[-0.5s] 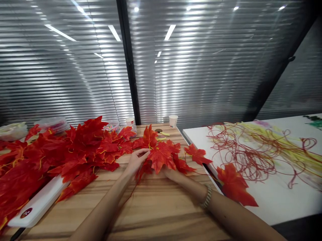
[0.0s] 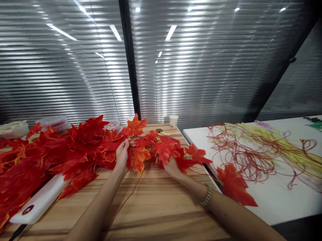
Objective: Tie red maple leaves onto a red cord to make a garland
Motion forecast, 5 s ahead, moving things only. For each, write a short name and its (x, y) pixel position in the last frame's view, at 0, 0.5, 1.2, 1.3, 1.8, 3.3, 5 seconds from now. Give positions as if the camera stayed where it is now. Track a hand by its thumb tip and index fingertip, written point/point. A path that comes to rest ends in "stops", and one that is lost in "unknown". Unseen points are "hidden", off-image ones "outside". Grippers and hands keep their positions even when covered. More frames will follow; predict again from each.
red maple leaf sprig: (136, 143) (143, 145) (128, 139) (125, 139) (135, 145) (127, 143) (128, 147)
red cord with tied maple leaves: hidden (173, 155) (175, 155) (175, 154) (169, 154) (169, 155) (167, 168)
left hand: (130, 139)/(131, 140) (149, 149)/(149, 145) (132, 138)/(134, 139) (129, 136)/(131, 138) (139, 141)/(140, 147) (127, 139)/(128, 142) (132, 143)/(133, 145)

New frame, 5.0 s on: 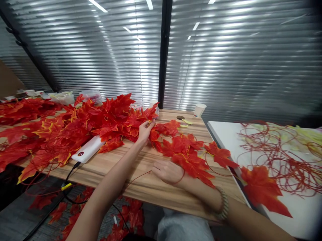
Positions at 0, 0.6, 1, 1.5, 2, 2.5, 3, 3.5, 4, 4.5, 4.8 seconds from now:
red maple leaf sprig: (150, 125) (154, 126) (158, 127) (165, 135) stops
red cord with tied maple leaves: (185, 151) (194, 146) (199, 145) (201, 145) stops
left hand: (155, 122)/(155, 124) (158, 121)/(158, 124) (162, 127)/(160, 127) (169, 136)/(167, 135) stops
right hand: (152, 169)/(155, 173) (162, 156)/(159, 157) (175, 135)/(172, 136) (173, 137)/(170, 139) stops

